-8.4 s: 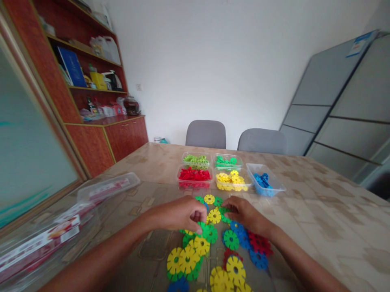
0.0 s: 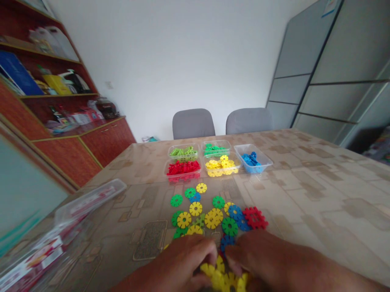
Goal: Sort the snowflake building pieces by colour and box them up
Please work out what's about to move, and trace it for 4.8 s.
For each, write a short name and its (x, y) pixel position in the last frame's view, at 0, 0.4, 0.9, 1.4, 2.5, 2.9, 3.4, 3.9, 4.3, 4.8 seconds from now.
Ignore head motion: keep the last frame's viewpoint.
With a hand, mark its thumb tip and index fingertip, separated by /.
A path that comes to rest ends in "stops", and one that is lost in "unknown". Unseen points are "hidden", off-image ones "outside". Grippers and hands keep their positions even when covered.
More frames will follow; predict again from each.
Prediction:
bunch of yellow snowflake pieces: (223, 277) (217, 272) (218, 261) (215, 245) hidden hidden hidden hidden hidden hidden
bunch of red building pieces: (255, 218) (255, 218) (255, 218) (255, 218) (255, 218) (231, 224) (224, 217) (224, 222) (226, 228) (224, 233)
left hand: (204, 288)/(211, 271) outside/(220, 258) (207, 276)/(208, 258) (216, 263)/(205, 241) (170, 220)/(178, 204) (181, 233)/(192, 215) (188, 240)/(194, 221) (191, 240)/(196, 226) (192, 234)/(194, 225) (179, 256)/(191, 244)

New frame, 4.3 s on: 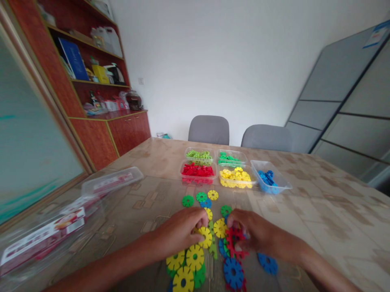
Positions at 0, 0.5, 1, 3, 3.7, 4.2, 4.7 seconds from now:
bunch of red building pieces: (235, 243) (233, 248) (235, 247) (243, 252) stops
left hand: (200, 240)/(204, 231) (187, 259)/(200, 250) (188, 270)/(199, 250) outside (208, 252)/(200, 249) (203, 235)/(200, 239) (201, 234)/(198, 238)
right hand: (240, 246)/(233, 234) (233, 237)/(227, 236) (237, 236)/(230, 237) (245, 235)/(238, 237) outside/(212, 268) (244, 250)/(240, 249) (248, 270)/(238, 244)

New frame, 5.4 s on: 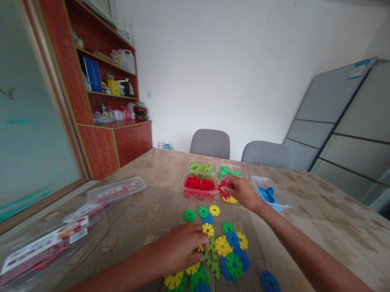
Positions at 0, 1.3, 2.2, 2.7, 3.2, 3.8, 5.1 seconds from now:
bunch of red building pieces: (225, 191) (205, 185) hidden hidden hidden hidden hidden
bunch of blue snowflake pieces: hidden hidden hidden (236, 243) (235, 244) (252, 249) (253, 270)
blue snowflake piece: outside outside outside outside outside outside (198, 271)
left hand: (202, 260)/(205, 255) (200, 260)/(206, 252) (200, 261)/(205, 254) (184, 224)/(192, 217) (195, 249)/(202, 241) outside (194, 281)/(202, 276)
right hand: (223, 187)/(223, 186) (206, 182)/(201, 181) (197, 185)/(194, 188) (240, 221)/(236, 224) (242, 253)/(233, 239) (253, 252)/(248, 247) (259, 287)/(246, 265)

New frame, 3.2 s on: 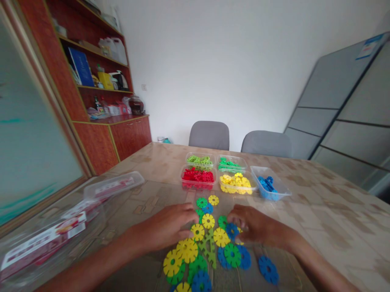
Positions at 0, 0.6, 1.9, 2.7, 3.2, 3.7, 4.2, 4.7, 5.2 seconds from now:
bunch of blue snowflake pieces: (233, 232) (249, 236) (250, 256) (244, 246) (243, 245) (244, 252) (245, 251) (240, 256) (239, 270)
blue snowflake piece: (202, 283) (202, 285) (194, 261) (184, 264) (183, 227) (184, 253) (185, 290) (231, 276) hidden
blue snowflake piece: hidden hidden outside outside outside outside outside (243, 286) hidden
left hand: (192, 239)/(200, 232) outside/(210, 285) (191, 270)/(199, 264) (178, 276)/(183, 264) (182, 231)/(181, 235) unknown
right hand: (240, 241)/(231, 227) (251, 240)/(245, 235) (256, 271)/(244, 251) (241, 256)/(239, 246) (239, 252)/(239, 251) (245, 258)/(238, 252) (249, 260)/(239, 254) (243, 253)/(237, 259) (240, 265)/(233, 262)

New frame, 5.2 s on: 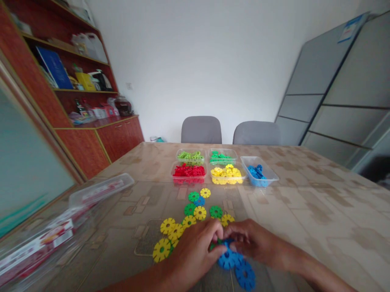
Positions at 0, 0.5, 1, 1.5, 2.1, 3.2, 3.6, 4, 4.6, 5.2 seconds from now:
bunch of blue snowflake pieces: (230, 255) (238, 242) (256, 171) hidden hidden hidden hidden hidden hidden hidden
blue snowflake piece: (245, 275) (245, 275) (245, 275) (247, 279) (207, 204) (256, 160) hidden hidden hidden hidden
yellow snowflake piece: (205, 193) (205, 193) (205, 193) (205, 193) (205, 193) (205, 193) (205, 193) (204, 191) (205, 193) (221, 205)
left hand: (219, 251)/(220, 243) (216, 239)/(218, 243) (217, 240)/(222, 243) (172, 212)/(178, 201) (188, 209)/(198, 196) (183, 208)/(188, 208) (182, 205)/(188, 204) (180, 216)/(188, 209) (179, 215)/(185, 210) (176, 208)/(181, 208)
right hand: (229, 250)/(223, 248) (238, 239)/(234, 236) (263, 163)/(265, 164) outside/(246, 277) (207, 204)/(207, 198) (257, 159)/(257, 158) (244, 167)/(239, 167) (208, 197)/(199, 188) (207, 198)/(205, 194) (216, 205)/(215, 201)

